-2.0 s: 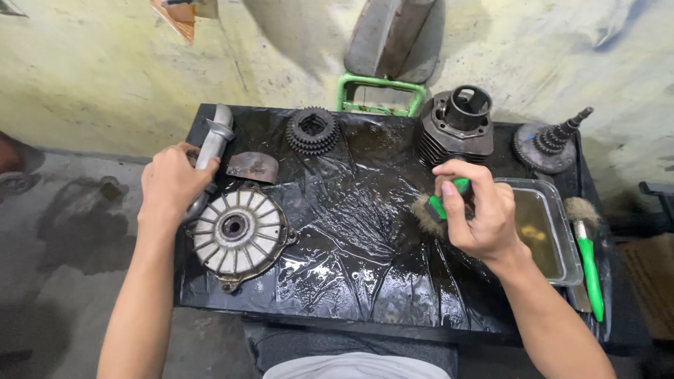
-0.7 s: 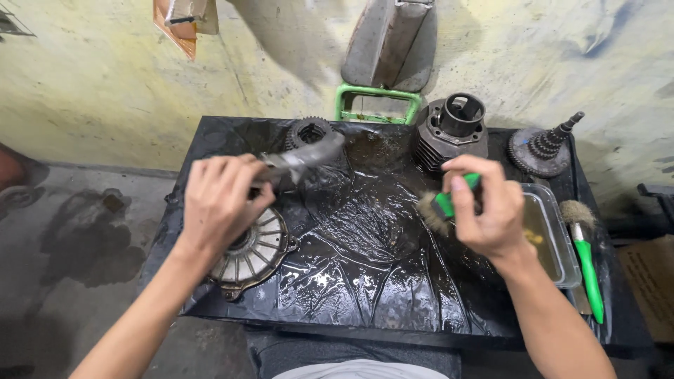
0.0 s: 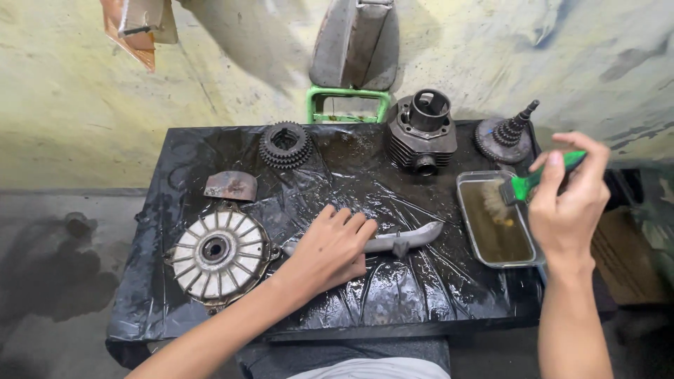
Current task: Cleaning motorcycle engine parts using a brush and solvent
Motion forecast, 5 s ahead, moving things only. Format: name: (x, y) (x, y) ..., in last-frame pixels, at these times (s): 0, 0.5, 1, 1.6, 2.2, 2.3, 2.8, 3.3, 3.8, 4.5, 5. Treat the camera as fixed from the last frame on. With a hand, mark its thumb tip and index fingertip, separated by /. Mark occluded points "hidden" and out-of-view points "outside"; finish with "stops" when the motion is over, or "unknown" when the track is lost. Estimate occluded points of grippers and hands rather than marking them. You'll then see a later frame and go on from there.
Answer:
curved silver metal handle: (369, 243) (363, 227) (370, 225) stops
flat green-handled brush: (533, 181) (517, 189) (526, 146) (432, 156) (494, 165) (492, 170) (501, 167) (499, 168) (501, 167) stops
small rusty metal plate: (231, 185) (231, 185) (231, 185) (231, 185) (231, 185) (231, 185) (231, 185) (232, 186) (285, 188) stops
left hand: (353, 246)/(362, 232) (338, 251)/(338, 207) (313, 240)/(317, 218) (293, 155)/(287, 137) (248, 144)/(249, 138) (249, 147)/(249, 141) (216, 261)/(199, 245) (252, 202)/(228, 164) (313, 202)/(273, 162) (262, 299)/(212, 252) (253, 288)/(209, 255)
right hand: (559, 153)/(562, 140) (532, 168)/(535, 163) (574, 103)/(568, 99) (452, 129)/(449, 113) (495, 139)/(494, 149) (489, 143)/(493, 155) (508, 134)/(506, 145) (504, 135)/(503, 142) (507, 133)/(505, 141) (504, 133)/(501, 137) (509, 129)/(503, 135)

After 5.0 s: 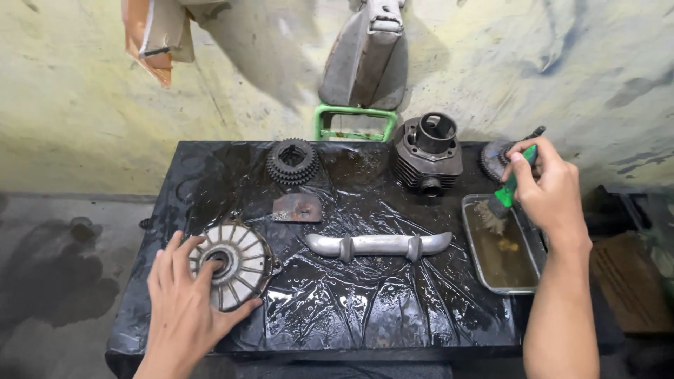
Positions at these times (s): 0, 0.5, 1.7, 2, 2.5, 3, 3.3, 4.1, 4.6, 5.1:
flat green-handled brush: (510, 186) (505, 188) (412, 182) (386, 199) (400, 217) (401, 202) (409, 202) (387, 206) (399, 203) (400, 204)
round ribbed engine cover: (224, 266) (215, 226) stops
left hand: (257, 303)/(215, 268) (248, 263)/(203, 227) (304, 130)/(308, 135) (303, 149)/(308, 148) (342, 261)/(346, 223) (343, 260)/(348, 228) (342, 261)/(346, 229) (347, 241)/(348, 222) (345, 238)/(342, 222) (344, 232)/(341, 216)
right hand: (517, 155)/(511, 160) (511, 155)/(506, 159) (434, 159)/(431, 153) (396, 178)/(390, 173) (406, 185)/(401, 182) (412, 176)/(407, 173) (421, 175)/(416, 171) (396, 185)/(394, 179) (411, 178)/(408, 171) (412, 176)/(411, 171)

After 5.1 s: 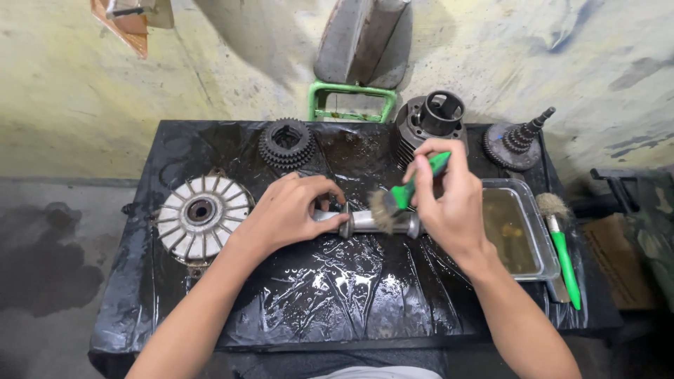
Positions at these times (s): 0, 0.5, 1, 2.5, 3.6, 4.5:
flat green-handled brush: (408, 191) (383, 197) (402, 198) (399, 204) (463, 194) (466, 193)
left hand: (344, 220)/(341, 203) (331, 222)/(330, 215) (330, 221)/(328, 215) (329, 220)/(328, 215) (323, 222)/(324, 221) (328, 235)/(321, 220)
right hand: (421, 160)/(420, 154) (395, 178)/(399, 171) (403, 176)/(406, 167) (413, 211)/(415, 220) (472, 166)/(478, 159) (477, 163)/(482, 158)

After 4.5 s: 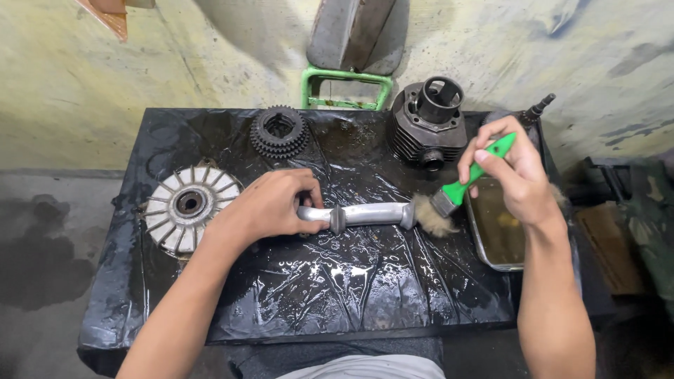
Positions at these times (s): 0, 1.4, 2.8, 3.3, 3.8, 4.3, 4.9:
flat green-handled brush: (464, 183) (490, 172) (430, 184) (414, 189) (341, 212) (345, 207) (366, 212)
left hand: (324, 226)/(316, 212) (322, 226)/(309, 212) (320, 224)/(315, 209) (316, 226)/(314, 208) (295, 222)/(291, 203) stops
right hand: (477, 153)/(481, 147) (503, 138)/(509, 134) (440, 157)/(442, 149) (428, 169)/(431, 159) (347, 215)/(350, 209) (351, 219)/(349, 211) (372, 215)/(370, 211)

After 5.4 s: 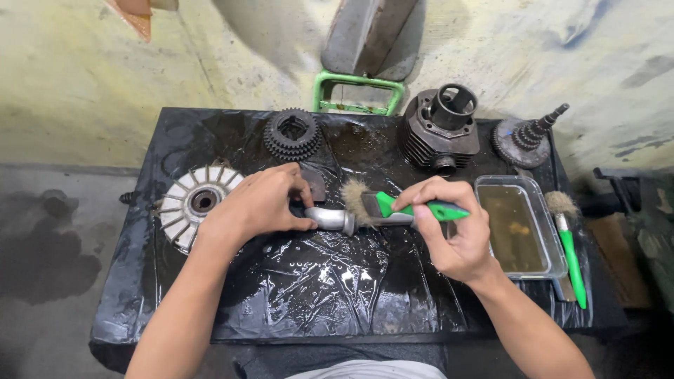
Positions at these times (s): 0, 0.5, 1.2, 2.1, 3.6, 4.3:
flat green-handled brush: (402, 208) (383, 234) (402, 219) (428, 210) (540, 174) (488, 184)
left hand: (307, 227)/(306, 209) (308, 226)/(307, 208) (307, 225)/(307, 209) (307, 227)/(307, 210) (323, 205)/(310, 205) (326, 214)/(319, 207)
right hand: (413, 203)/(413, 203) (394, 225)/(387, 223) (413, 206)/(403, 201) (431, 185)/(427, 182) (561, 145)/(562, 133) (505, 154)/(514, 148)

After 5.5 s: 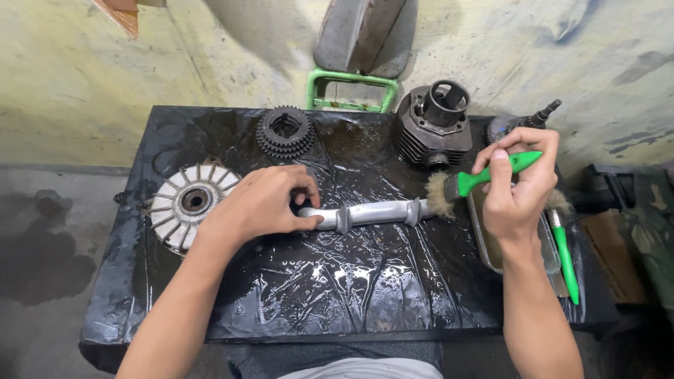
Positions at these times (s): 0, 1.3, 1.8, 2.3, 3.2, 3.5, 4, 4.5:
flat green-handled brush: (481, 178) (473, 189) (471, 189) (476, 186) (425, 194) (420, 198) (415, 192) (397, 176)
right hand: (501, 149)/(508, 146) (488, 158)/(493, 152) (489, 155)/(491, 152) (497, 154)/(501, 150) (444, 168)/(448, 162) (438, 171)/(440, 165) (432, 169)/(435, 156) (402, 148)/(399, 138)

